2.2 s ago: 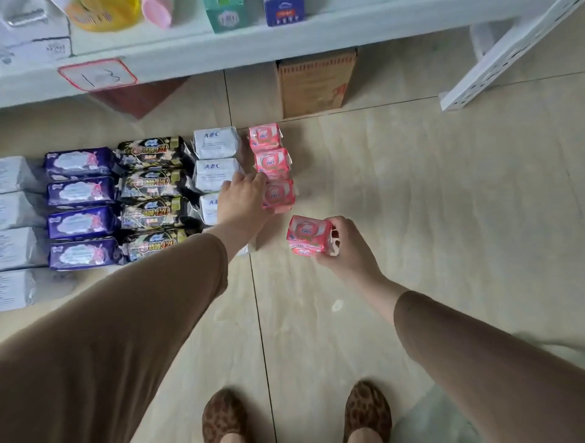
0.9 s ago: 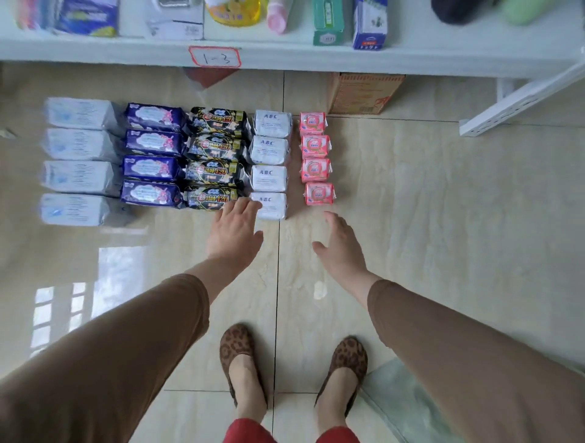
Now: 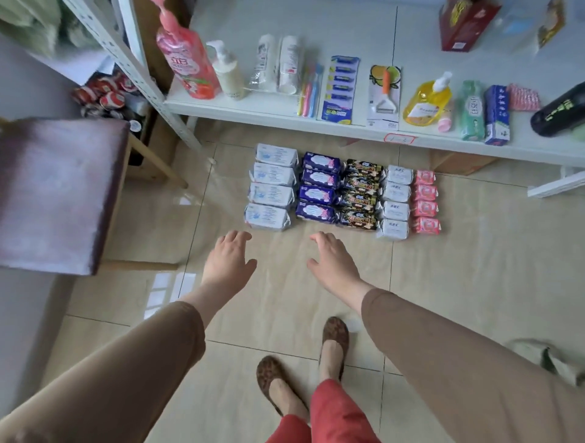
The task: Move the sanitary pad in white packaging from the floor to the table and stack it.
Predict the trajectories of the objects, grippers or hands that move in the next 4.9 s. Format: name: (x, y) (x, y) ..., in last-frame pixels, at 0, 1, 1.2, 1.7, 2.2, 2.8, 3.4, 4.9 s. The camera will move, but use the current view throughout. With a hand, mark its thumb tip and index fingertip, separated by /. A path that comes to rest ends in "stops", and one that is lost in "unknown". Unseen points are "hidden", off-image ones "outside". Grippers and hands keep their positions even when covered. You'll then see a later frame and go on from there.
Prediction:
large white ABC pad pack: (267, 216) (267, 216) (267, 216) (261, 228) (241, 172) outside outside outside
large white ABC pad pack: (271, 195) (271, 195) (271, 195) (272, 200) (233, 122) outside outside outside
left hand: (253, 259)/(247, 236) (255, 205)/(253, 185) (260, 202)/(258, 182) (257, 210)/(256, 188) (211, 141)/(205, 109) outside outside outside
right hand: (312, 257)/(312, 237) (276, 232)/(283, 207) (277, 233)/(283, 208) (271, 236)/(278, 223) (251, 181)/(271, 147) unknown

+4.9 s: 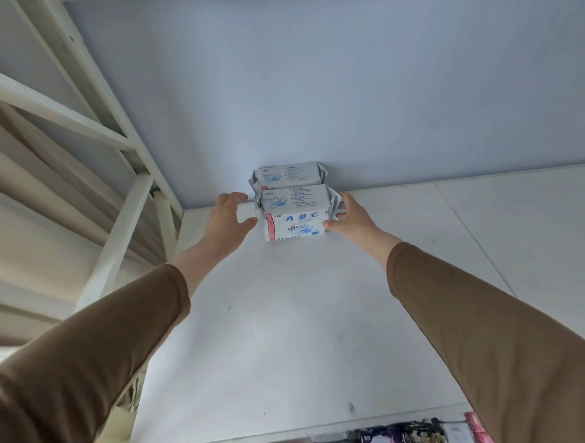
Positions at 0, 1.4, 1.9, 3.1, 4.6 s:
large white ABC pad pack: outside outside outside outside (367, 344)
large white ABC pad pack: (328, 427) (328, 427) (328, 427) outside (304, 285)
left hand: (254, 218)/(245, 199) outside outside outside (284, 312)/(260, 264)
right hand: (324, 225)/(332, 200) outside outside outside (453, 412)/(437, 343)

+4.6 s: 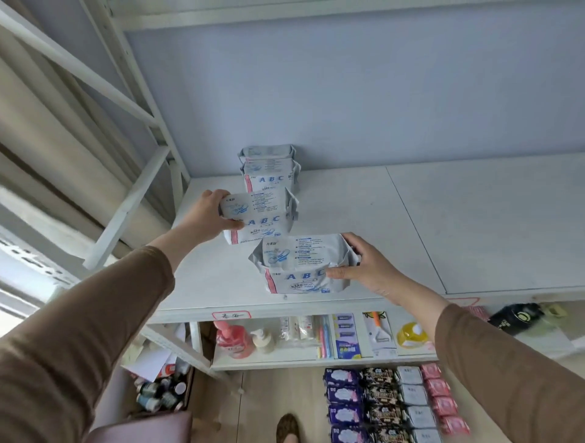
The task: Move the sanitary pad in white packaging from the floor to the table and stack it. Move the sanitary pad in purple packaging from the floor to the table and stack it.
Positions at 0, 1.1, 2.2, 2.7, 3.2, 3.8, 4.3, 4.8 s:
large white ABC pad pack: (303, 263) (271, 221) stops
large white ABC pad pack: (259, 214) (281, 185) stops
purple pad pack: (348, 436) (348, 436) (348, 436) (348, 436) (348, 436) (348, 436) outside outside
purple pad pack: (346, 415) (346, 415) (346, 415) (346, 415) (346, 415) (346, 415) (343, 425) (318, 412)
left hand: (242, 227)/(231, 199) (236, 193)/(230, 174) (302, 327)/(298, 305) outside/(333, 430) outside (336, 423)/(332, 404) (333, 433)/(327, 419) (311, 430)/(305, 406)
right hand: (326, 272)/(329, 241) (287, 224)/(291, 204) (357, 315)/(352, 297) outside/(395, 425) outside (363, 440)/(359, 434) outside outside/(389, 426)

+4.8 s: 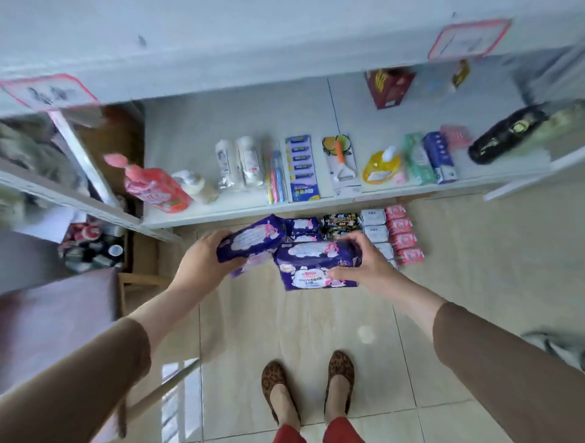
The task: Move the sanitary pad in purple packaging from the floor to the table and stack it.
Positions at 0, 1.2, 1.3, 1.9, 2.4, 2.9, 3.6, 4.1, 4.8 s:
purple pad pack: (316, 264) outside outside outside outside outside outside stops
purple pad pack: (251, 242) outside outside outside outside stops
left hand: (244, 262)/(237, 240) outside outside outside outside outside outside (294, 174)/(289, 149) (297, 277)/(289, 261)
right hand: (330, 275)/(340, 247) outside outside outside outside outside outside (388, 171)/(383, 137) (339, 271)/(338, 251)

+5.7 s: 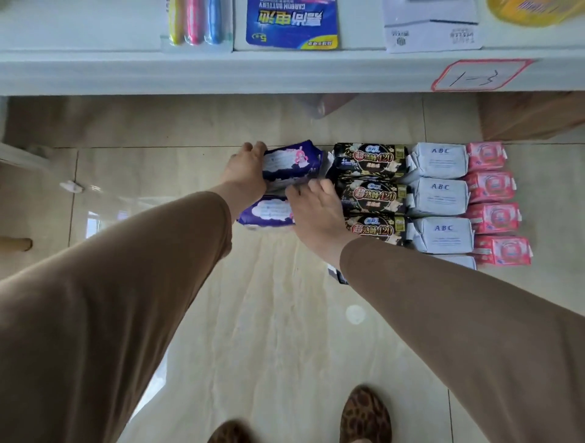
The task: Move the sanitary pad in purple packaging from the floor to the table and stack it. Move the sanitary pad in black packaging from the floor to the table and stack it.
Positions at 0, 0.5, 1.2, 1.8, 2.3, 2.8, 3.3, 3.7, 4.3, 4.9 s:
purple pad pack: (269, 211) outside hidden hidden hidden hidden hidden hidden hidden hidden
purple pad pack: (291, 161) (68, 190) hidden hidden hidden hidden hidden hidden hidden hidden
left hand: (263, 183)/(262, 155) (38, 240)/(25, 146) unknown
right hand: (297, 210)/(294, 191) (323, 424)/(332, 253) unknown

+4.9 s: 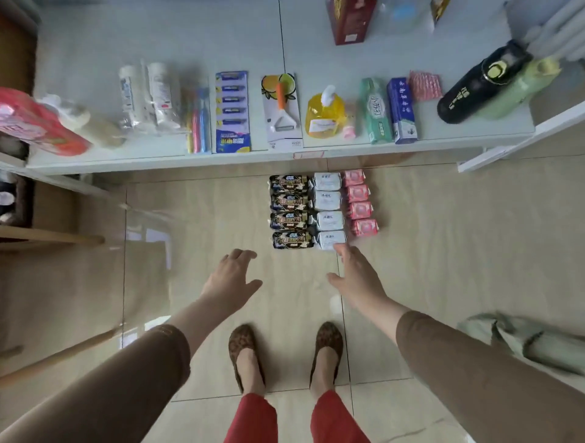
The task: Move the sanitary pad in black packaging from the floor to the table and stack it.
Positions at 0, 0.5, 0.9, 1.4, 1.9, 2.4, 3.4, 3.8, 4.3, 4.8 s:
black and gold pad pack: (292, 239) (292, 239) (286, 247) (284, 256) hidden hidden hidden hidden outside hidden
black and gold pad pack: (290, 220) (290, 220) (293, 220) (262, 221) hidden hidden outside outside outside outside
left hand: (259, 281)/(254, 255) (273, 240)/(268, 221) (280, 234)/(279, 216) (250, 233)/(245, 218) unknown
right hand: (330, 274)/(336, 249) (314, 250)/(311, 236) (305, 246)/(301, 243) (298, 267)/(307, 246) unknown

